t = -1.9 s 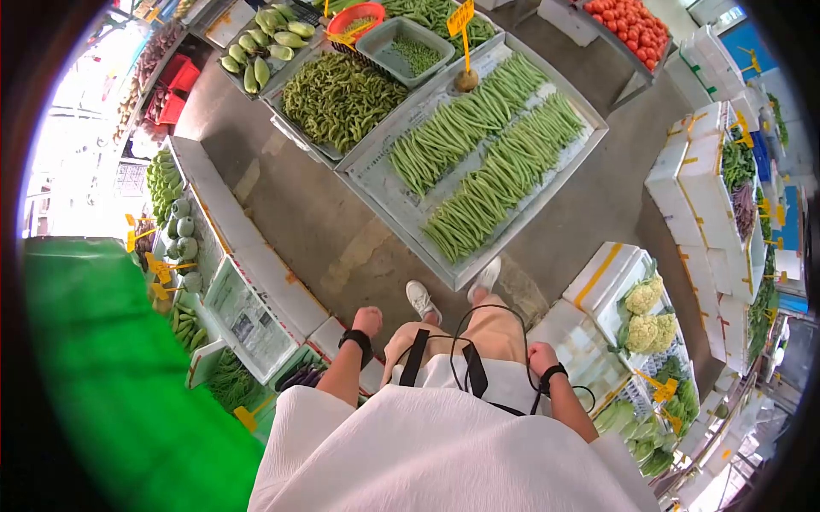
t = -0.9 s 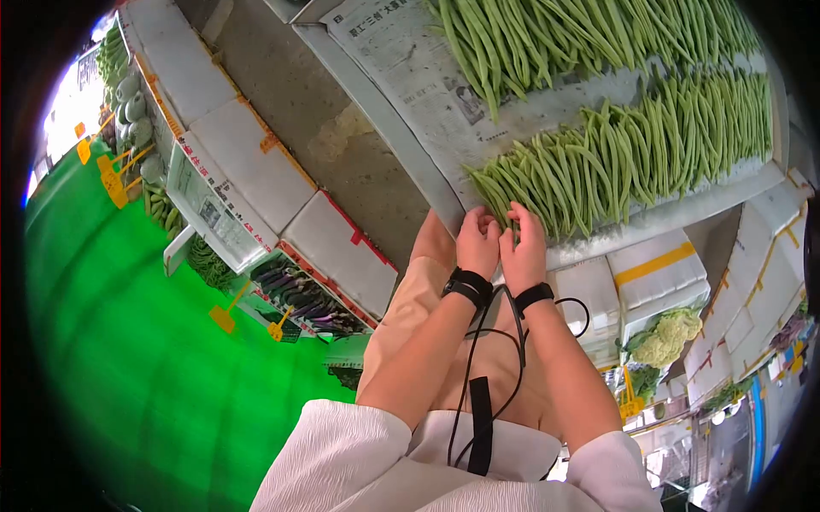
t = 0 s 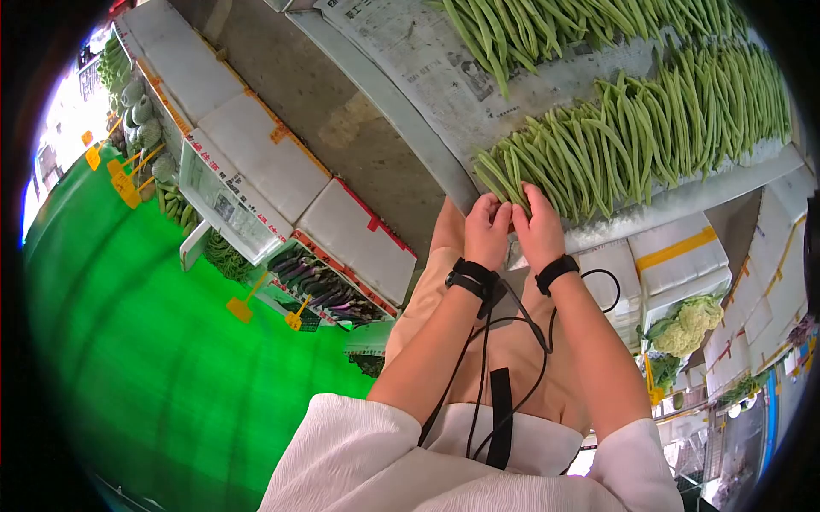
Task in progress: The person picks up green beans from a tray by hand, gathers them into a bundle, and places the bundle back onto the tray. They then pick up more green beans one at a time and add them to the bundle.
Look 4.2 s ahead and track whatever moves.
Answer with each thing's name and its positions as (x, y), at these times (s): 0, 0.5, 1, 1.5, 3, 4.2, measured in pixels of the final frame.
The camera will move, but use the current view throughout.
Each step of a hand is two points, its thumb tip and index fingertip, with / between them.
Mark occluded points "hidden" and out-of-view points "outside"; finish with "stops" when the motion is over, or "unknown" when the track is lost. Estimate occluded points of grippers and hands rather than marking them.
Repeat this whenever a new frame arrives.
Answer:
bundle of green beans: hidden hidden hidden hidden (541, 172) (567, 161)
left hand: (508, 203)/(509, 199) (494, 212)/(488, 196) (498, 217)/(489, 193) (497, 219)/(491, 187) (498, 212)/(480, 182) (584, 176)/(560, 173)
right hand: (517, 204)/(522, 185) (520, 211)/(527, 197) (515, 210)/(522, 195) (523, 214)/(524, 189) (542, 217)/(549, 187) (590, 205)/(604, 168)

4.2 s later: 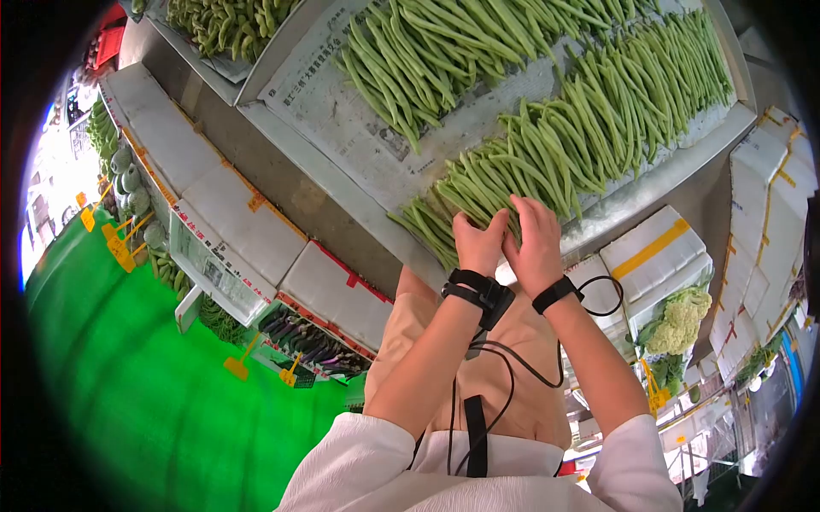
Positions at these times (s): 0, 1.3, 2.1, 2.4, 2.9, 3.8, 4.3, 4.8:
bundle of green beans: (484, 198) (493, 225) (517, 247) (515, 230) (491, 215) (501, 220) (507, 219) (498, 224)
left hand: (503, 208)/(485, 210) (524, 254)/(500, 237) (456, 272)/(457, 265) (443, 237)/(436, 241) (471, 246)/(471, 239) (454, 247)/(446, 248) (459, 236)/(450, 242) (438, 236)/(434, 242)
right hand: (513, 234)/(516, 197) (517, 266)/(504, 227) (502, 269)/(498, 245) (503, 256)/(499, 232) (477, 241)/(477, 219) (484, 241)/(484, 233) (489, 244)/(489, 235) (482, 248)/(479, 235)

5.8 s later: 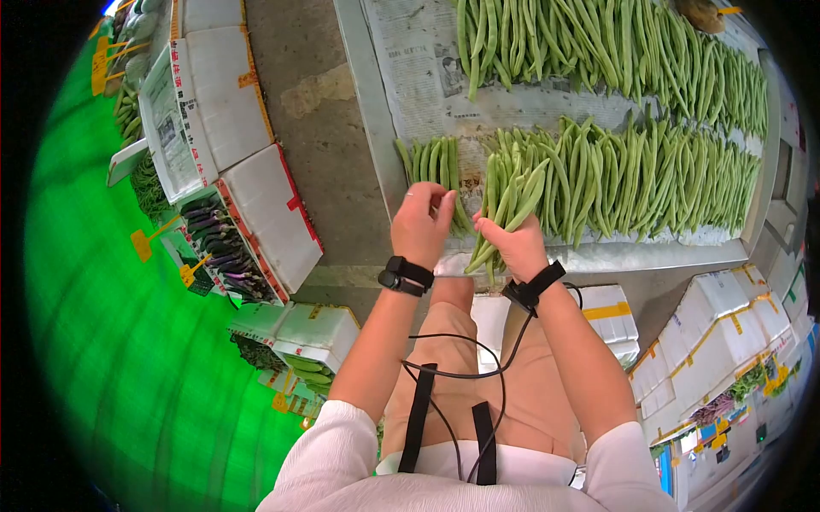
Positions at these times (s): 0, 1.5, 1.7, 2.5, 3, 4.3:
bundle of green beans: (510, 205) (519, 202) (518, 203) (519, 202) (517, 202) (523, 193)
left hand: (451, 197)/(440, 195) (463, 200)/(461, 190) (480, 209)/(478, 198) (460, 187)/(452, 191) (437, 198)/(436, 196) (474, 209)/(463, 196)
right hand: (482, 221)/(484, 211) (492, 219)/(495, 210) (490, 222)/(495, 208) (490, 220)/(495, 209) (488, 219)/(489, 208) (492, 213)/(496, 200)

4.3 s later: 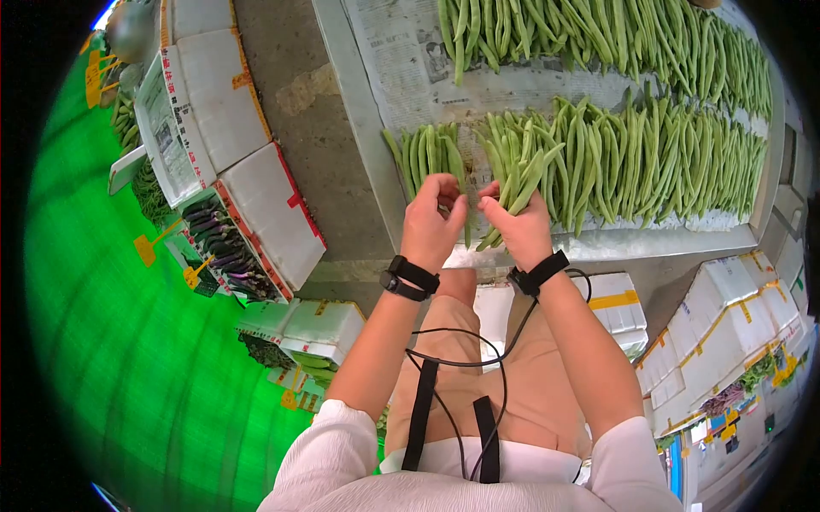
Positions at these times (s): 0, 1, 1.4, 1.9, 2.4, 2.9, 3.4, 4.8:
bundle of green beans: (518, 179) (558, 190) (539, 194) (517, 188) (509, 199) (510, 190) (529, 188) (531, 180)
left hand: (467, 198)/(455, 185) (436, 179)/(418, 169) (449, 172)/(438, 165) (447, 189)/(447, 195) (427, 163)/(415, 169) (446, 197)/(445, 196) (460, 164)/(448, 156) (460, 186)/(451, 182)
right hand: (486, 202)/(490, 188) (525, 210)/(527, 197) (505, 218)/(504, 201) (485, 211)/(489, 196) (481, 221)/(479, 209) (474, 220)/(477, 206) (502, 208)/(508, 190) (508, 196)/(510, 180)

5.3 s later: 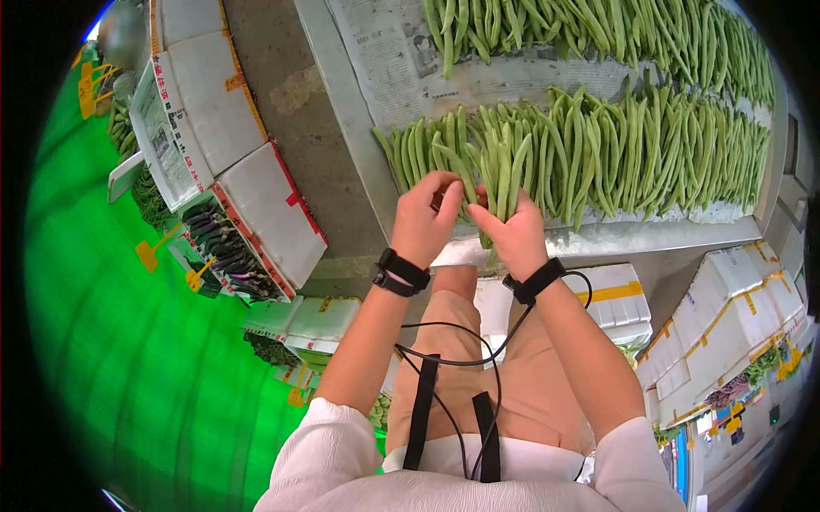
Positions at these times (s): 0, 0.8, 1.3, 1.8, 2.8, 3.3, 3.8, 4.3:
bundle of green beans: (504, 182) (514, 172) (500, 174) (512, 177) (553, 170) (562, 167) (549, 166) (551, 157)
left hand: (459, 187)/(455, 183) (460, 169)/(447, 171) (464, 192)/(460, 188) (433, 158)/(433, 159) (526, 191)/(481, 157) (536, 185)/(512, 165) (534, 170)/(527, 158) (548, 171)/(534, 151)
right hand: (474, 206)/(480, 192) (487, 197)/(494, 176) (473, 202)/(479, 191) (484, 206)/(486, 194) (543, 195)/(552, 176) (551, 192)/(557, 181) (530, 192)/(553, 173) (533, 192)/(561, 166)

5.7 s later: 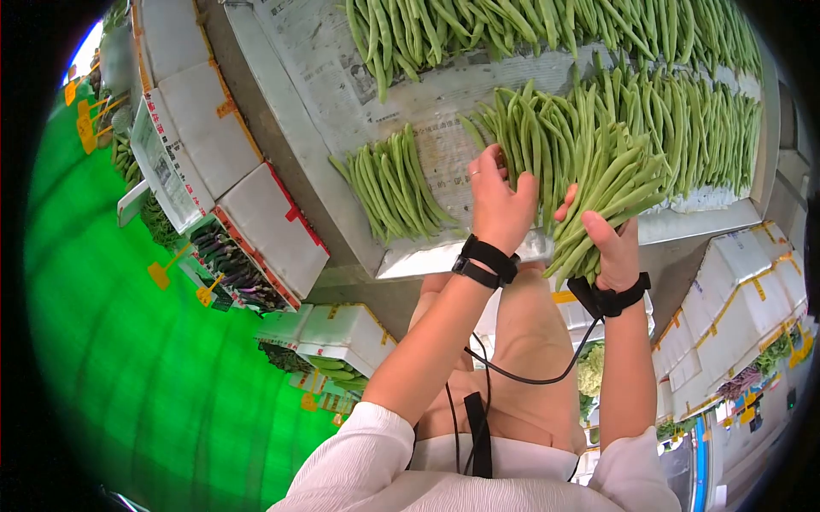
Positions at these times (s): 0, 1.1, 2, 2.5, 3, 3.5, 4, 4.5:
bundle of green beans: (605, 202) (638, 216) (590, 252) (546, 296) (549, 294) (570, 275) (662, 248) (682, 223)
left hand: (522, 176)/(498, 147) (562, 175)/(508, 138) unknown
right hand: (587, 214)/(582, 185) (628, 227)/(623, 195) (573, 265)/(570, 223) (524, 307)/(531, 255) (523, 312)/(528, 264) (540, 298)/(546, 244) (639, 270)/(643, 225) (669, 244)/(671, 199)

